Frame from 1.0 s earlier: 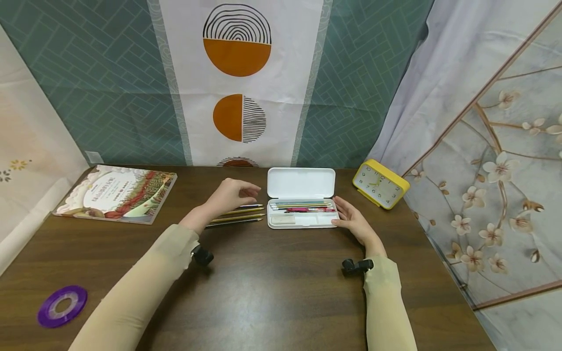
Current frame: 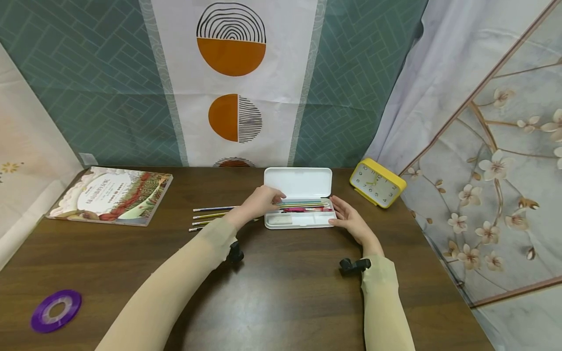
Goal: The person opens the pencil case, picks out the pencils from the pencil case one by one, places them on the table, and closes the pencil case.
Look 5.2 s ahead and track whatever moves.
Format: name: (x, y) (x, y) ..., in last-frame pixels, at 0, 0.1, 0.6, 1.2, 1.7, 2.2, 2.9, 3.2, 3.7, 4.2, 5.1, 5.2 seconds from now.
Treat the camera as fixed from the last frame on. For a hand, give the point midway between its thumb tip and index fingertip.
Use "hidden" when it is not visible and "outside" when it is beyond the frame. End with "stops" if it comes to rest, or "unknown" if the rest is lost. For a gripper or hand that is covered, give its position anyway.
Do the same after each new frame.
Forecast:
black and grey striped pencil: (299, 203) (299, 203) (299, 203) (299, 203) (298, 204) (294, 200) (261, 199) (236, 206) (225, 221) (225, 224) (222, 228) (222, 228)
left hand: (280, 204) (280, 205) (280, 206) (280, 207) (280, 206) (278, 201) (241, 197) (218, 205) (203, 221) (203, 224) (200, 230) (200, 230)

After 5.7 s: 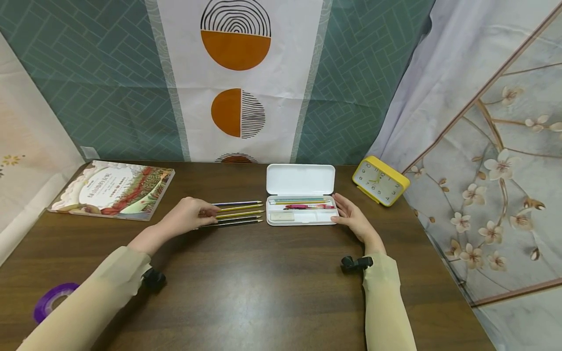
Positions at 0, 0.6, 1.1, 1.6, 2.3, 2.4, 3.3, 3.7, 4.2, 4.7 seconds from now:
yellow striped pencil: (301, 203) (301, 203) (301, 203) (301, 203) (301, 203) (301, 203) (300, 203) (298, 200) (282, 192) (248, 195)
left hand: (215, 216) (260, 193) (276, 195) (280, 202) (282, 203) (282, 203) (283, 204) (282, 199) (259, 192) (222, 196)

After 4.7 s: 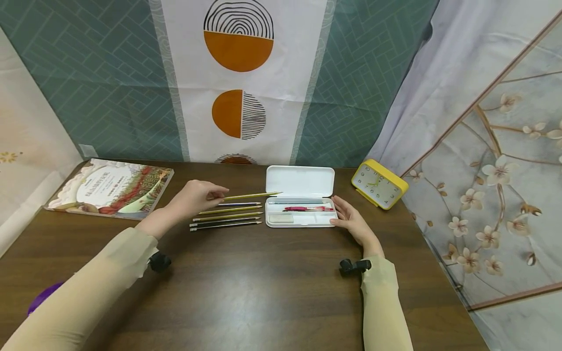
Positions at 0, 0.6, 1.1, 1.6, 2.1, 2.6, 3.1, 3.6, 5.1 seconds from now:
yellow striped pencil: (248, 196) (226, 211) (225, 225) (224, 231) (225, 230) (227, 230) (241, 226) stops
left hand: (222, 197) (196, 212) (199, 225) (200, 231) (200, 235) (201, 236) (209, 220) (246, 199) (281, 204)

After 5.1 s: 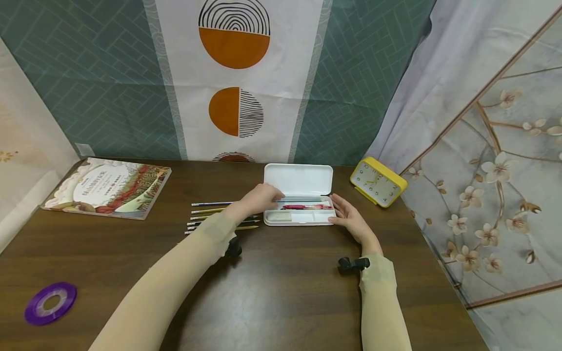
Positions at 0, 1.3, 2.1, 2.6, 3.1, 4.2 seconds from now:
teal striped pencil: (299, 201) (297, 202) (297, 201) (291, 197) (267, 201) (220, 230)
left hand: (279, 203) (279, 203) (280, 200) (273, 196) (248, 199) (198, 227)

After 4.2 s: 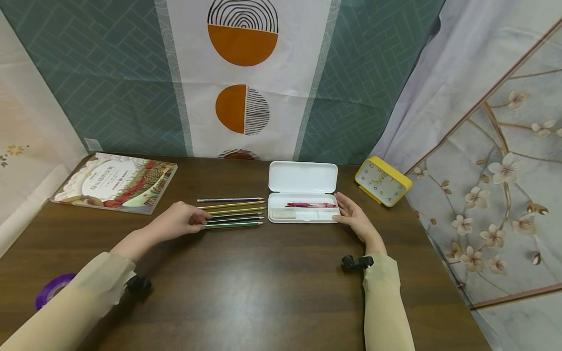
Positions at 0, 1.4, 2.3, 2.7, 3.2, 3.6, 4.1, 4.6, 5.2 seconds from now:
teal striped pencil: (227, 225) (231, 232) (243, 229) stops
left hand: (203, 223) (203, 232) (219, 207) (250, 179) (269, 164) (275, 163) (272, 163) (273, 166) (276, 187)

